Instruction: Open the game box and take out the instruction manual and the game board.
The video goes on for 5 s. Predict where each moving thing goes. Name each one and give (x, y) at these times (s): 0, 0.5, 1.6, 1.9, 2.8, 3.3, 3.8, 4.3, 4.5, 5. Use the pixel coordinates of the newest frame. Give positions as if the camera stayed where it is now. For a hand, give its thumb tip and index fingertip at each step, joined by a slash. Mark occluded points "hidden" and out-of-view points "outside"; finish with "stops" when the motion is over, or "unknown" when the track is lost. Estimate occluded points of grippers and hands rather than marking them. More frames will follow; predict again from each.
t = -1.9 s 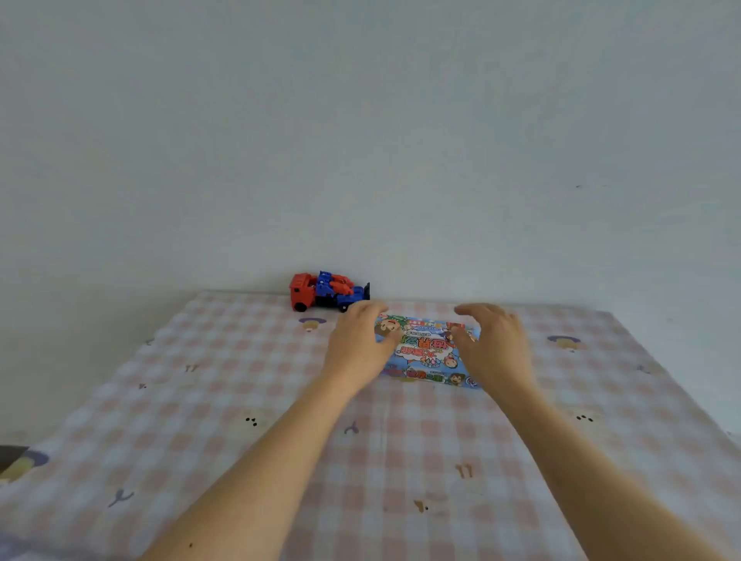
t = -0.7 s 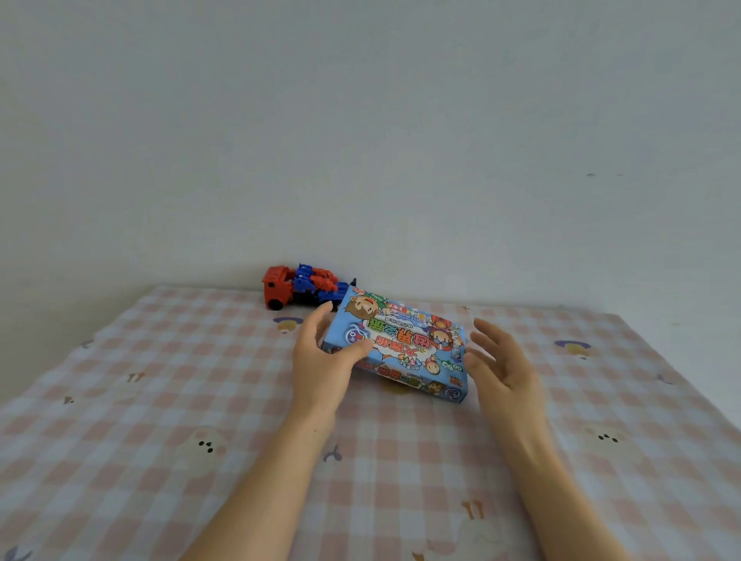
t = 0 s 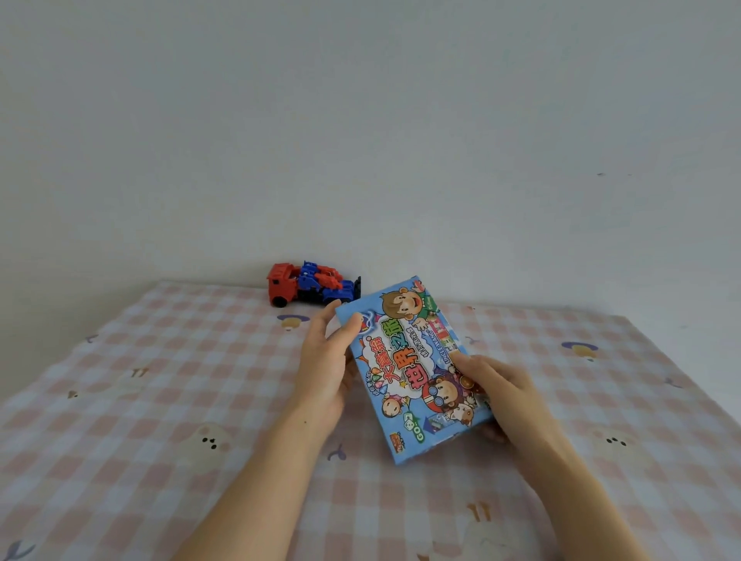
blue cartoon game box: (413, 368) (457, 312) (397, 346) (397, 348) (393, 351) (401, 352) (407, 346) (408, 355) stops
left hand: (362, 315)/(356, 304) (419, 353)/(408, 336) (334, 310)/(340, 308) (334, 311)/(342, 308) (335, 305)/(337, 297) (341, 306)/(338, 303) (333, 299)/(350, 311) (338, 304)/(353, 323) stops
right hand: (451, 351)/(440, 374) (458, 347)/(458, 338) (475, 353)/(468, 334) (477, 353)/(478, 324) (471, 364)/(462, 325) (479, 364)/(466, 327) (487, 350)/(478, 326) (488, 350)/(471, 345) (490, 350)/(469, 354) (491, 349)/(474, 355)

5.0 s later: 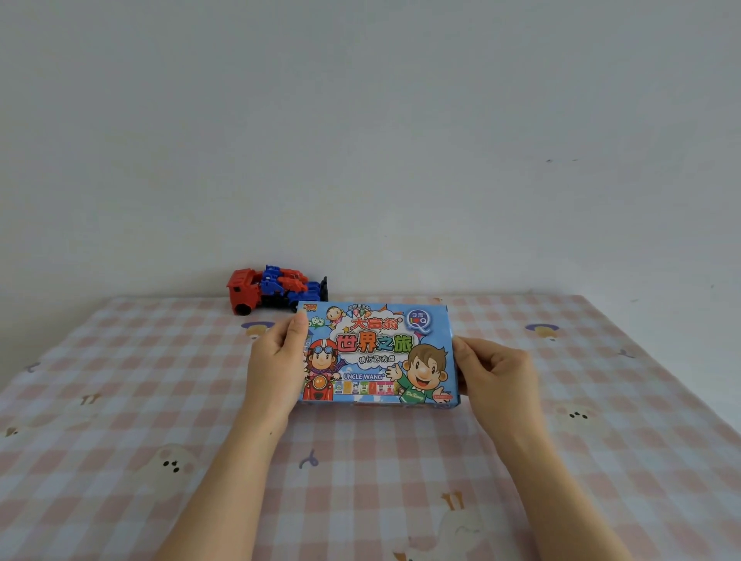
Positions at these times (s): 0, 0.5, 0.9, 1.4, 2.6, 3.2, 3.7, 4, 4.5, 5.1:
blue cartoon game box: (376, 353) (375, 354) (373, 362) (374, 362) (365, 357) (366, 356) (362, 349) (359, 349) (376, 366) (366, 363)
left hand: (302, 309)/(321, 326) (304, 306)/(322, 328) (306, 309)/(322, 326) (305, 309)/(321, 325) (297, 310)/(313, 338) (296, 310)/(311, 338) (291, 306)/(306, 339) (289, 310)/(302, 339) (312, 312)/(327, 331) (303, 312)/(316, 335)
right hand: (456, 339)/(440, 346) (453, 337)/(442, 323) (454, 348)/(430, 335) (453, 342)/(434, 334) (443, 343)/(423, 355) (457, 345)/(431, 325) (442, 344)/(419, 356) (446, 347)/(419, 359) (465, 336)/(442, 362) (443, 342)/(451, 326)

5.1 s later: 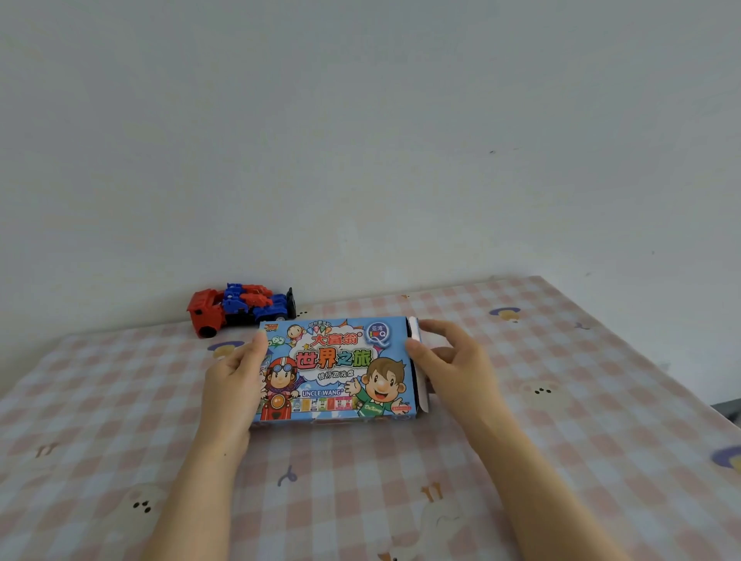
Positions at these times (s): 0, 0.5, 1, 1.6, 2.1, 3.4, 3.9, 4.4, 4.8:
blue cartoon game box: (336, 370) (331, 369) (338, 363) (337, 364) (332, 365) (327, 359) (324, 360) (320, 360) (293, 359)
left hand: (266, 328)/(283, 349) (261, 327)/(276, 346) (264, 320)/(282, 335) (265, 325)/(282, 344) (260, 327)/(275, 349) (251, 328)/(266, 351) (249, 328)/(262, 351) (245, 327)/(261, 354) (211, 332)/(233, 353)
right hand: (409, 340)/(416, 322) (430, 357)/(404, 356) (402, 358)/(393, 368) (406, 349)/(396, 363) (406, 351)/(405, 370) (443, 321)/(447, 328) (444, 323)/(463, 312) (434, 332)/(439, 321) (458, 324)/(463, 315)

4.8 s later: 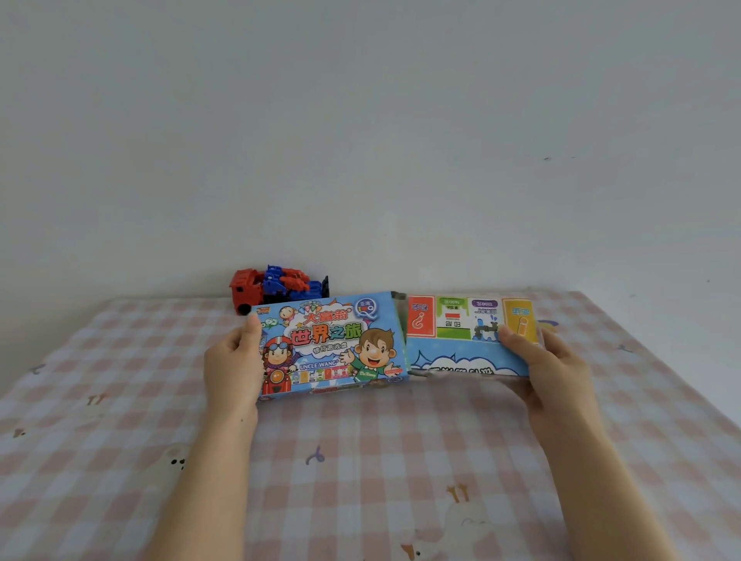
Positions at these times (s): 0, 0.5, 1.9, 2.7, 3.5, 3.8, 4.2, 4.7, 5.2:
blue cartoon game box: (328, 345) (288, 320) (357, 334) (353, 288) (318, 333) (222, 352) (172, 367) (152, 367) (151, 366)
folded colorful game board: (472, 337) (501, 329) (436, 367) stops
green and white instruction manual: hidden hidden hidden hidden (395, 348) (292, 363) (267, 361) (236, 357) (253, 344)
clear bag of game pieces: (463, 377) (479, 355) (420, 406) stops
left hand: (253, 309)/(272, 331) (202, 313)/(229, 334) (281, 292)/(300, 304) (368, 338)/(382, 297) (235, 309)/(243, 314) (118, 338)/(137, 332) (139, 347)/(120, 344) (205, 387)/(179, 342) (202, 349)/(188, 331)
right hand: (497, 330)/(502, 321) (525, 328)/(534, 324) (433, 343)/(420, 334) (402, 370)/(385, 355) (439, 325)/(431, 302) (390, 341)/(370, 335) (223, 402)/(217, 351) (283, 363)/(262, 358) (260, 350)/(262, 349)

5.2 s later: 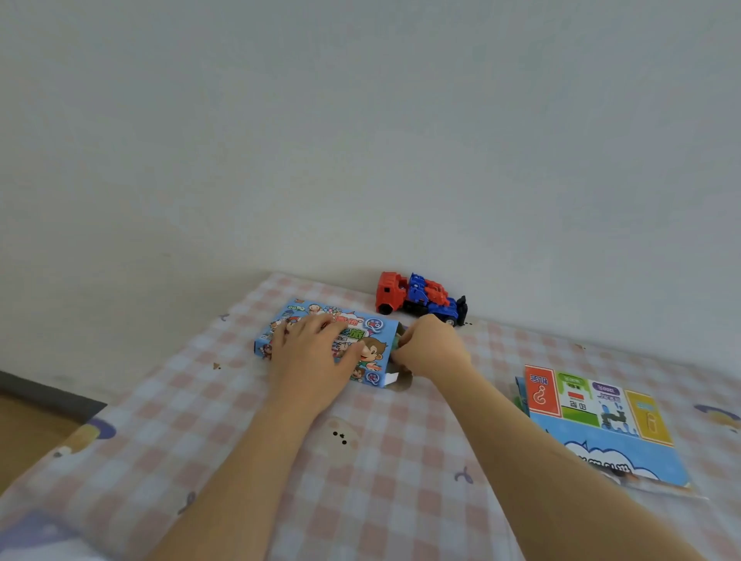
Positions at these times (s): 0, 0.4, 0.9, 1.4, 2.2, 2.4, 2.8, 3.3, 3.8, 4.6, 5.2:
blue cartoon game box: (328, 342) (328, 343) (325, 343) (321, 331) stops
green and white instruction manual: (396, 345) (398, 346) (400, 349) (484, 324) (512, 357) (516, 361) (524, 358) (533, 357) (534, 354) (514, 325) (531, 328)
left hand: (362, 338)/(344, 318) (358, 340)/(344, 319) (378, 355)/(350, 320) (364, 355)/(352, 323) (471, 352)/(463, 336) (476, 354)/(466, 332) (486, 346)/(475, 320) (492, 351)/(491, 307) (493, 368)/(490, 349) (496, 335)/(494, 326) (445, 327)/(442, 318)
right hand: (400, 352)/(399, 351) (395, 360)/(396, 336) (413, 341)/(412, 343) (534, 303)/(531, 312) (560, 352)/(570, 326) (551, 364)/(562, 329) (553, 364)/(564, 323) (554, 362)/(566, 321) (558, 361)/(570, 322) (626, 348)/(548, 314) (602, 345)/(615, 345)

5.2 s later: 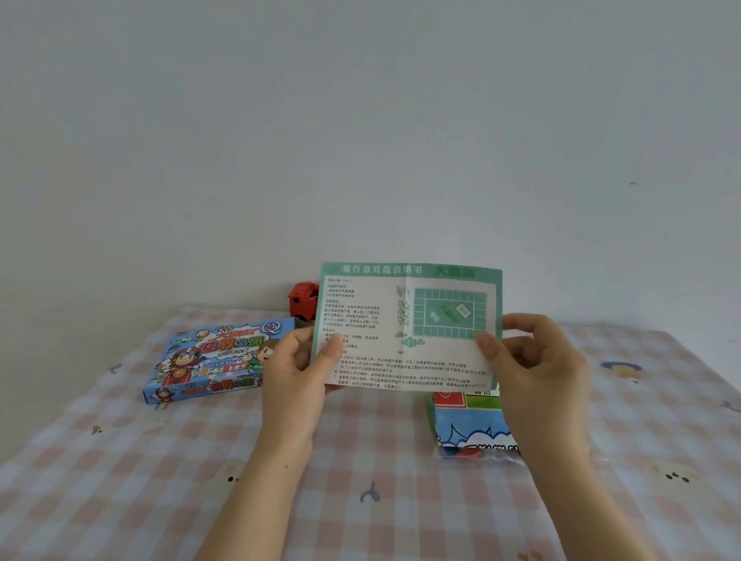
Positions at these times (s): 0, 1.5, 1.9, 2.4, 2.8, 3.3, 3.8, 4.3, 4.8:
blue cartoon game box: (222, 359) (222, 359) (230, 353) (228, 333) (213, 328) stops
folded colorful game board: (500, 416) (500, 416) (500, 416) (500, 416) (500, 416) (500, 416) (506, 408) (593, 359) (545, 369)
green and white instruction manual: (408, 326) (289, 474) (277, 490) (231, 501) (197, 511) (200, 494) stops
clear bag of game pieces: (489, 453) (489, 453) (489, 453) (489, 453) (489, 453) (489, 453) (489, 453) (489, 453) (482, 435)
left hand: (339, 338)/(336, 329) (228, 403)/(218, 372) (196, 391)/(214, 350) (205, 344)/(207, 324) (226, 359)/(231, 361) (322, 385)/(320, 361) (457, 393)/(449, 382) (414, 397)/(409, 363) (416, 409)/(403, 369)
right hand: (487, 328)/(496, 327) (367, 415)/(364, 382) (360, 440)/(361, 407) (315, 452)/(326, 410) (273, 448)/(299, 402) (435, 361)/(423, 352) (538, 406)/(547, 397) (614, 381)/(594, 387) (577, 382)/(568, 394)

